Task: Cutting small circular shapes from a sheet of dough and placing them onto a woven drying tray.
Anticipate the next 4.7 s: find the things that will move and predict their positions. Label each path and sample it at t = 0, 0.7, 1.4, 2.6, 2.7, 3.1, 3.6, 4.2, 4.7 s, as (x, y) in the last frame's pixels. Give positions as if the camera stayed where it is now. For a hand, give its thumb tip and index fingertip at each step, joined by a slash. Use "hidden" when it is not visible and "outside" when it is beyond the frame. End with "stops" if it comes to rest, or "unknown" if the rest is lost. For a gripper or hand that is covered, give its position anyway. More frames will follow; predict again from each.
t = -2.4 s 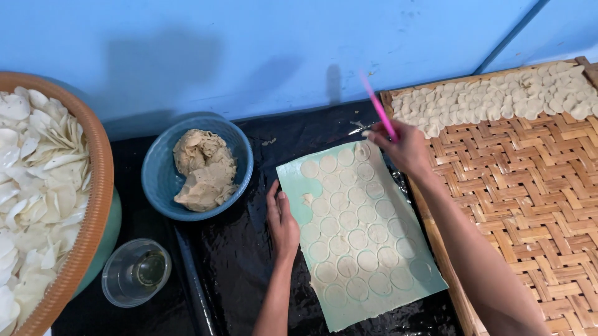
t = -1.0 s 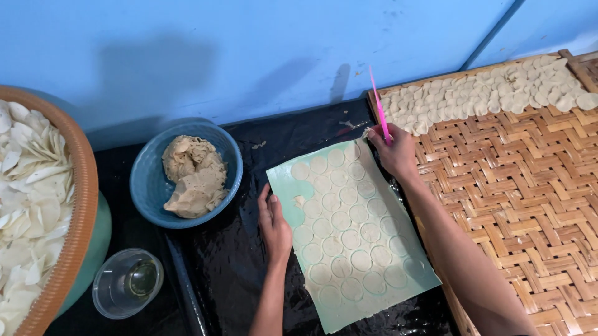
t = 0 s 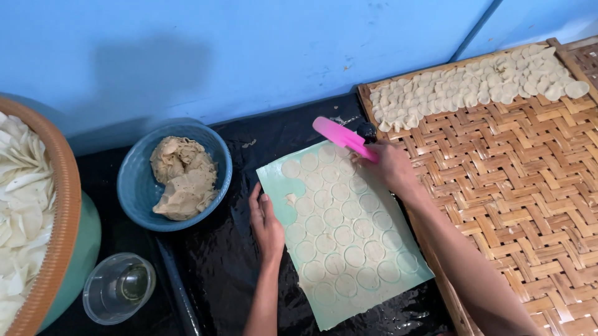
pink spatula: (346, 139) (353, 137) (372, 168) (360, 198) (364, 199) (405, 199) (427, 137) (152, 154) (309, 181)
strip of scrap dough: (356, 157) (360, 160) (361, 190) (371, 214) (375, 215) (400, 223) (393, 178) hidden hidden
left hand: (265, 196)/(263, 182) (262, 196)/(269, 187) (237, 194)/(241, 187) (239, 189)/(244, 182) (239, 189)/(244, 182) (239, 189)/(246, 182) (239, 190)/(245, 184) (242, 191)/(240, 183) (244, 198)/(246, 184)
right hand: (356, 162)/(364, 149) (370, 161)/(372, 150) (384, 189)/(383, 188) (385, 218)/(381, 200) (391, 222)/(387, 206) (412, 227)/(414, 221) (411, 184)/(407, 168) (171, 187)/(194, 169) (328, 205)/(331, 193)

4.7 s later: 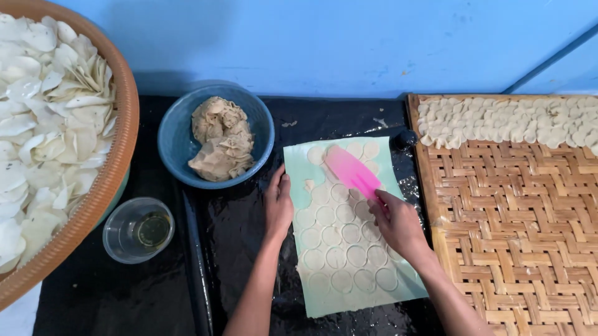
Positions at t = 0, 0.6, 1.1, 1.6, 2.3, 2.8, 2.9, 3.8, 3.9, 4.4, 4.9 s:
pink spatula: (356, 175) (351, 176) (346, 174) (393, 171) (481, 165) (493, 163) (456, 161) (369, 174) (366, 175) (376, 174) (367, 174)
small dough circle: (317, 155) (317, 155) (318, 157) (365, 149) (466, 144) stops
left hand: (286, 176)/(289, 163) (286, 178)/(290, 166) (287, 179)/(292, 168) (287, 181)/(294, 179) (288, 184)/(296, 180) (288, 183)/(296, 179) (288, 182)/(296, 178) (289, 183)/(299, 179) stops
right hand: (371, 204)/(374, 193) (362, 199)/(368, 203) (360, 197)/(365, 192) (406, 199)/(399, 201) (485, 185)/(488, 188) (495, 187)/(503, 191) (462, 192)/(468, 187) (382, 201)/(387, 195) (378, 201)/(383, 196) (389, 199)/(394, 196) (376, 196)/(380, 195)

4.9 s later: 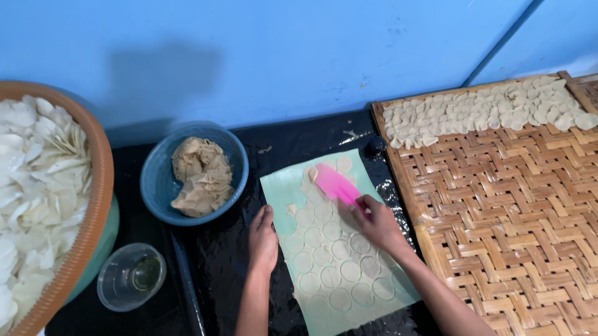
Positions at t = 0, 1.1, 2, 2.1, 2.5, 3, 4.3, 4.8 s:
pink spatula: (339, 187) (458, 156) (414, 173) (389, 185) (368, 184) (362, 184) (467, 147) (471, 154)
small dough circle: (314, 174) (443, 137) (437, 136) (437, 136) (437, 136) (437, 136) hidden hidden
small dough circle: (328, 170) (328, 170) (328, 170) (328, 170) (328, 170) (335, 172) (455, 129) (447, 133)
right hand: (351, 207)/(356, 204) (465, 175)/(468, 178) (430, 197)/(433, 192) (406, 208)/(411, 203) (383, 207)/(390, 200) (376, 207)/(383, 205) (472, 167)/(475, 171) (475, 173)/(482, 179)

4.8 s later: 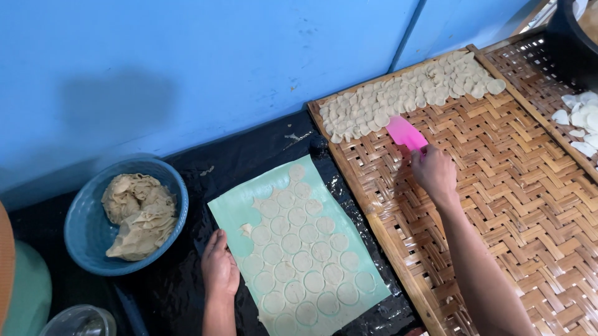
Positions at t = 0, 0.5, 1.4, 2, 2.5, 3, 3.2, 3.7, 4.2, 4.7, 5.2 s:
pink spatula: (408, 134) (409, 149) (357, 181) (352, 178) (370, 163) (412, 127) (414, 130) (422, 129) (360, 187) (353, 191) (364, 177)
green mat with cut dough sheet: (298, 247) (304, 244) (310, 248) stops
small dough circle: (296, 172) (296, 172) (296, 172) (322, 169) (343, 146) (396, 110) (392, 113) (389, 117) stops
small dough circle: (302, 190) (302, 190) (302, 190) (302, 190) (302, 190) (302, 190) (302, 190) (302, 190) (302, 190) (321, 186) (334, 167)
left hand: (220, 231)/(229, 226) (226, 226)/(235, 216) (235, 212)/(244, 206) stops
right hand: (415, 152)/(423, 156) (417, 169)/(424, 170) (369, 202)/(378, 200) (367, 199)/(372, 197) (386, 186)/(382, 190) (420, 146)/(423, 149) (421, 148)/(427, 151) (434, 153)/(438, 149) (376, 208)/(383, 203) (373, 211)/(376, 207) (386, 201)/(382, 200)

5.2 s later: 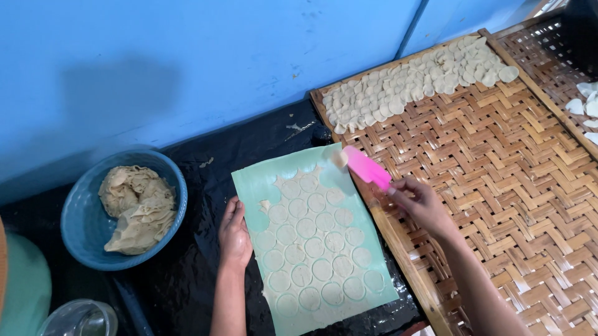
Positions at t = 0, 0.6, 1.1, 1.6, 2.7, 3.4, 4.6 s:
pink spatula: (368, 170) (428, 116) (432, 118) (364, 175) (366, 197) (441, 117) (441, 110)
small dough circle: (340, 159) (412, 99) (406, 103) (406, 103) (406, 103) hidden hidden
small dough circle: (335, 196) (335, 196) (335, 196) (335, 196) (337, 188) (418, 100) (413, 92)
right hand: (390, 193)/(385, 192) (437, 137)/(442, 138) (439, 139)/(448, 137) (388, 197)/(390, 189) (389, 219)/(388, 221) (448, 139)/(454, 139) (447, 132)/(451, 132)

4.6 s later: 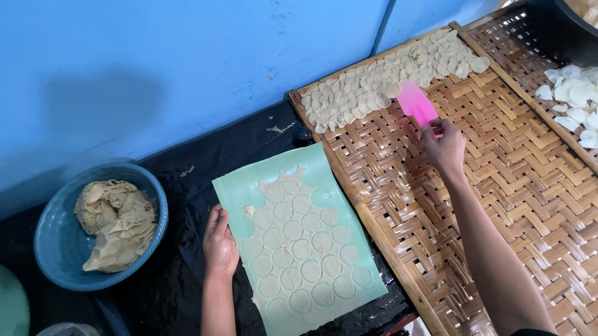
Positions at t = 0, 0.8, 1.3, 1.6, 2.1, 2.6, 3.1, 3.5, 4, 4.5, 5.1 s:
pink spatula: (419, 105) (391, 128) (347, 206) (344, 211) (343, 208) (410, 135) (421, 107) (421, 102) (346, 181) (330, 212) (327, 213)
small dough circle: (329, 216) (329, 216) (329, 216) (303, 214) (309, 205) (386, 121) (401, 91) (396, 93) stops
left hand: (222, 210)/(230, 203) (219, 211)/(227, 203) (201, 213)/(210, 205) (202, 212)/(209, 204) (200, 213)/(208, 204) (205, 211)/(212, 203) (205, 211)/(213, 203) (204, 211)/(212, 204) (202, 210)/(211, 203) stops
right hand: (426, 128)/(430, 127) (408, 153)/(410, 151) (368, 226)/(373, 217) (365, 231)/(368, 220) (369, 226)/(368, 228) (421, 160)/(425, 159) (427, 126)/(432, 127) (430, 123)/(438, 117) (375, 200)/(376, 193) (355, 231)/(361, 222) (354, 233)/(361, 225)

